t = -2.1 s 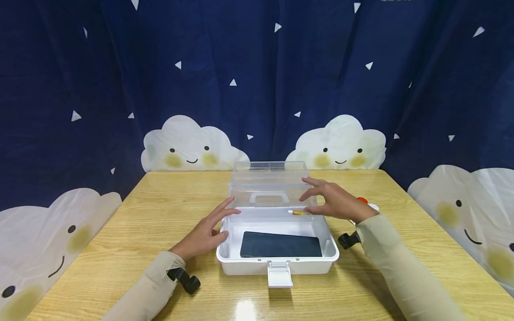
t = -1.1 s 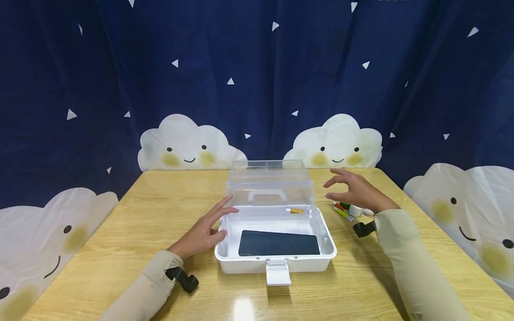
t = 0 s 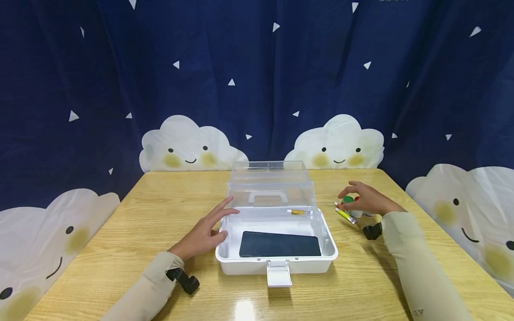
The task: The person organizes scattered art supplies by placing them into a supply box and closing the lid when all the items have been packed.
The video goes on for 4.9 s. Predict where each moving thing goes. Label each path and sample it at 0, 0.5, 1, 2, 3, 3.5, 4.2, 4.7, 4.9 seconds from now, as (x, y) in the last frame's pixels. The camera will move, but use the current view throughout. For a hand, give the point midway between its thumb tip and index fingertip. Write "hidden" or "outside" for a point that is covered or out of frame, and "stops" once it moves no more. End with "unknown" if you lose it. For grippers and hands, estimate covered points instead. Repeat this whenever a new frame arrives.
yellow paint tube: (345, 215) (345, 215) (345, 215) (341, 214) (336, 209) (333, 205) (327, 195) (322, 190) (319, 190)
right hand: (341, 203) (345, 210) (346, 213) (343, 215) (340, 210) (336, 207) (329, 197) (325, 192) (322, 192)

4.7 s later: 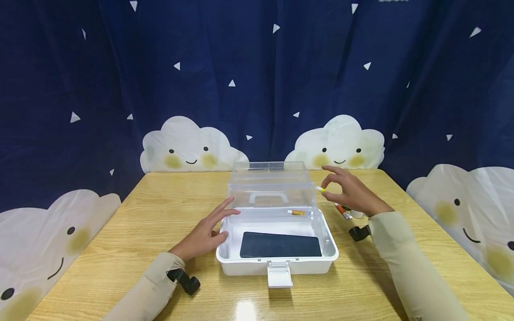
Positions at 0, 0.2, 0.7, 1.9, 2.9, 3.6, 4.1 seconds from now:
yellow paint tube: (323, 191) (319, 190) (311, 194) (302, 202) (301, 206) stops
right hand: (326, 193) (322, 192) (313, 196) (304, 203) (305, 209) stops

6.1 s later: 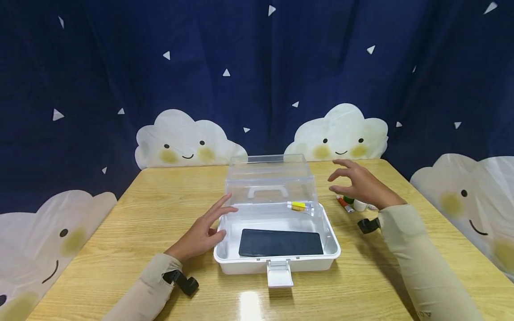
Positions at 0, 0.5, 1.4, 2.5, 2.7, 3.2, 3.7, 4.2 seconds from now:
right hand: (332, 186) (335, 186) (336, 187) (335, 188) (335, 188) (337, 190) (340, 193) (342, 198)

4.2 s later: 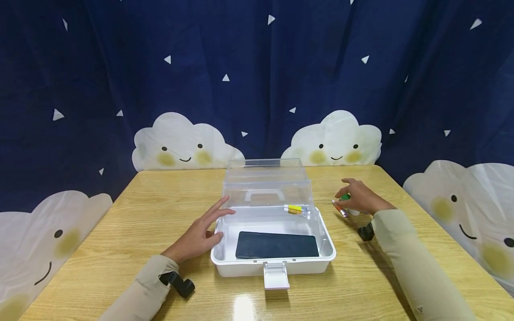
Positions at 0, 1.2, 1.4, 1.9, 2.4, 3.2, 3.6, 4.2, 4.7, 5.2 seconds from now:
red-orange paint tube: (339, 208) (337, 208) (337, 208) (336, 208) (336, 208) (333, 204) (329, 200) (326, 194) (322, 188) (314, 187)
right hand: (337, 201) (339, 209) (339, 210) (339, 210) (339, 210) (335, 206) (333, 202) (329, 196) (325, 191) (318, 190)

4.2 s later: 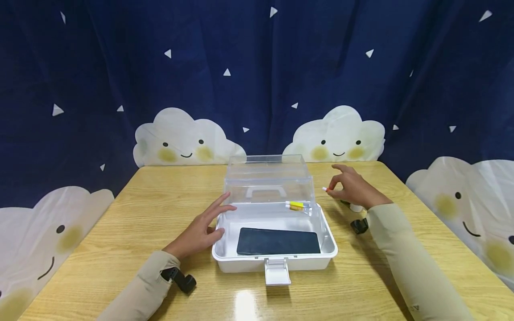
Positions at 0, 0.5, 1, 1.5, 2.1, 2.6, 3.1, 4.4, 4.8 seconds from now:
red-orange paint tube: (328, 191) (324, 185) (316, 184) (307, 186) (296, 193) stops
right hand: (331, 193) (327, 188) (320, 187) (310, 190) (299, 197) (298, 202) stops

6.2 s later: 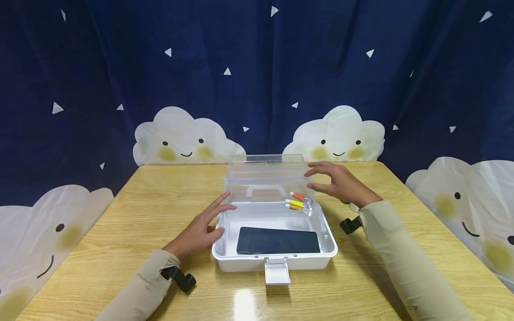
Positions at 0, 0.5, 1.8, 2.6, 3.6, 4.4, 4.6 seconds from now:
green paint jar: hidden (346, 196) (346, 196) (346, 195) (346, 195) (341, 185) (338, 180)
right hand: (309, 182) (322, 176) (340, 192) (345, 196) (344, 196) (339, 186) (336, 182)

